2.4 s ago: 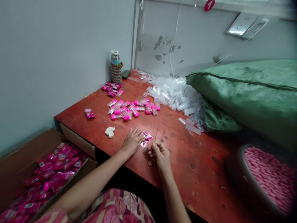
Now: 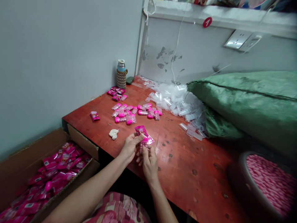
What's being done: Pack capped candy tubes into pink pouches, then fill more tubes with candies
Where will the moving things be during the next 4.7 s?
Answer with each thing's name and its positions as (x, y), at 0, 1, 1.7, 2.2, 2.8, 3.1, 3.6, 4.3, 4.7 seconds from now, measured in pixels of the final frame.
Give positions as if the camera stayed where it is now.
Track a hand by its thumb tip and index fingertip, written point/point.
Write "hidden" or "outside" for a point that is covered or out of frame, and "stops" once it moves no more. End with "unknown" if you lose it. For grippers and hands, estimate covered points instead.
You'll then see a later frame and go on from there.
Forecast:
pink pouch: hidden hidden (147, 141) (151, 141) (144, 141) (138, 136) (137, 133) (146, 133) (146, 133)
pink-capped candy tube: hidden hidden hidden hidden (157, 114) (157, 113) (147, 140) (149, 144) (150, 144)
left hand: (144, 136)/(143, 135) (144, 141)/(144, 147) (139, 143)/(140, 135) (148, 143)/(151, 141) (144, 142)/(144, 145) (139, 136)/(137, 140) (137, 131)/(136, 131) (146, 135)/(145, 138) (149, 137)/(149, 141)
right hand: (144, 148)/(143, 148) (146, 148)/(144, 146) (158, 146)/(156, 149) (156, 144)/(158, 142) (155, 125)/(155, 126) (156, 114)/(157, 116) (148, 144)/(147, 146) (148, 147)/(146, 149) (147, 148)/(147, 148)

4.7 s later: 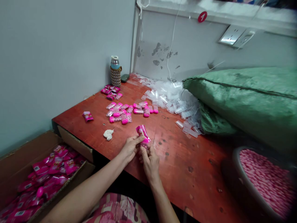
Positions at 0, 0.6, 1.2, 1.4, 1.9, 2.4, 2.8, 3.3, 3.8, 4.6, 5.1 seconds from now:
pink pouch: (142, 133) (141, 135) (74, 153) hidden hidden hidden hidden hidden hidden hidden hidden
pink pouch: hidden hidden (144, 141) (144, 141) (143, 140) (139, 141) (143, 140) (137, 137) (134, 131) (128, 139) (131, 155)
pink-capped candy tube: (155, 109) (155, 109) (155, 109) (155, 109) (155, 109) (155, 109) (155, 109) (155, 109) (159, 113) (153, 143) (142, 165)
left hand: (144, 137)/(144, 140) (144, 140)/(144, 144) (112, 143)/(118, 137) (143, 144)/(144, 137) (144, 142)/(145, 140) (143, 143)/(144, 141) (142, 141)/(142, 133) (139, 138)/(138, 143) (136, 133)/(136, 136) (129, 137)/(129, 137) (135, 150)/(135, 152)
right hand: (143, 148)/(143, 148) (145, 150)/(146, 145) (153, 144)/(151, 146) (155, 146)/(154, 149) (151, 150)/(152, 149) (147, 148)/(149, 148) (149, 138)/(153, 135) (155, 121)/(152, 120) (159, 112)/(156, 111) (150, 144)/(150, 149) (138, 175)/(137, 176)

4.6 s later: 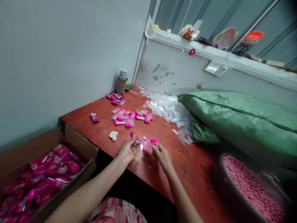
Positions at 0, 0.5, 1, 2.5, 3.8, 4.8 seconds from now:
pink pouch: (135, 139) (141, 147) (134, 150) (140, 153) (37, 161) (37, 161)
pink pouch: hidden hidden hidden hidden (150, 139) (129, 131)
pink-capped candy tube: (155, 145) (147, 162) (139, 167) hidden hidden hidden
left hand: (135, 137)/(134, 138) (142, 148)/(141, 150) (135, 159)/(133, 164) (141, 179)/(141, 180) (146, 143)/(148, 137) (129, 131)/(129, 133)
right hand: (153, 145)/(153, 150) (146, 167)/(143, 171) (137, 177)/(135, 180) (143, 183)/(143, 178) (151, 139)/(153, 137) (146, 115)/(148, 119)

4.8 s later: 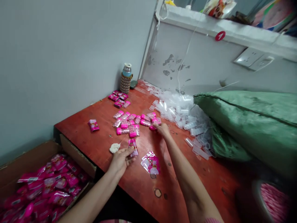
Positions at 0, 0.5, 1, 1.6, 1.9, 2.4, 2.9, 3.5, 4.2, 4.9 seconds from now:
pink pouch: (133, 147) (136, 146) (148, 147) (151, 152) (148, 155) hidden hidden hidden hidden hidden
pink pouch: hidden hidden hidden hidden hidden (155, 165) (161, 163) (149, 157) (139, 147) (150, 154)
pink-capped candy tube: (154, 127) (147, 159) (155, 166) (157, 168) hidden hidden hidden hidden hidden hidden
pink-capped candy tube: hidden (159, 122) (159, 122) (159, 122) (159, 122) (159, 122) (159, 122) (159, 122) (160, 133) (157, 165)
left hand: (133, 147)/(133, 150) (137, 144)/(136, 145) (150, 153)/(149, 153) (153, 158)/(154, 163) (153, 164)/(154, 168) (149, 172)/(147, 159) (159, 171)/(164, 163) (149, 156)/(148, 160) (138, 144)/(138, 145) (150, 150)/(149, 152)
right hand: (154, 123)/(156, 127) (147, 164)/(147, 163) (150, 167)/(149, 167) (154, 166)/(153, 164) (154, 167)/(154, 164) (175, 169)/(172, 170) (166, 165)/(167, 161) (164, 140)/(162, 138) (164, 136)/(164, 133) (156, 168)/(153, 170)

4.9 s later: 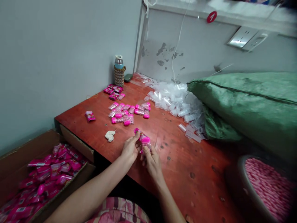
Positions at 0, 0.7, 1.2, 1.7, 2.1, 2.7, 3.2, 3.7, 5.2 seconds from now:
pink pouch: (140, 135) (142, 131) (141, 137) (65, 147) hidden hidden hidden hidden hidden
pink pouch: hidden hidden hidden (144, 144) (145, 142) (146, 145) (136, 141) (130, 132) (139, 132)
pink-capped candy tube: (147, 114) (147, 114) (147, 114) (147, 114) (147, 114) (147, 114) (146, 114) (150, 125) (145, 143)
left hand: (140, 133)/(140, 134) (145, 136)/(144, 142) (144, 141)/(145, 146) (95, 143)/(106, 139) (145, 145)/(147, 140) (145, 144)/(147, 145) (137, 141)/(136, 143) (129, 131)/(129, 131) (140, 133)/(140, 136)
right hand: (145, 146)/(143, 149) (144, 145)/(141, 149) (147, 148)/(146, 146) (154, 144)/(153, 146) (155, 147)/(154, 149) (149, 142)/(152, 135) (150, 114)/(145, 111) (152, 126)/(149, 129) (146, 145)/(144, 147)

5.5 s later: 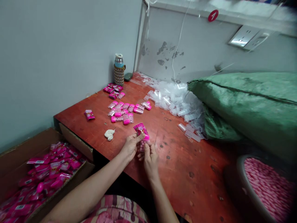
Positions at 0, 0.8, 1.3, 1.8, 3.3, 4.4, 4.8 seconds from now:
pink pouch: (141, 130) (145, 135) (138, 137) hidden hidden hidden hidden
pink pouch: hidden hidden hidden (140, 143) (125, 142) (129, 132) (130, 133)
pink-capped candy tube: hidden hidden hidden (127, 119) (125, 119) (136, 144) (137, 143)
left hand: (145, 134)/(143, 138) (148, 141)/(147, 147) (142, 145)/(143, 148) (132, 143)/(132, 134) (127, 141)/(124, 146) (128, 132)/(128, 132) (129, 132)/(129, 133)
right hand: (146, 145)/(143, 144) (148, 144)/(146, 147) (142, 146)/(144, 146) (150, 144)/(147, 143) (131, 120)/(124, 117) (138, 144)/(135, 145) (138, 143)/(136, 145)

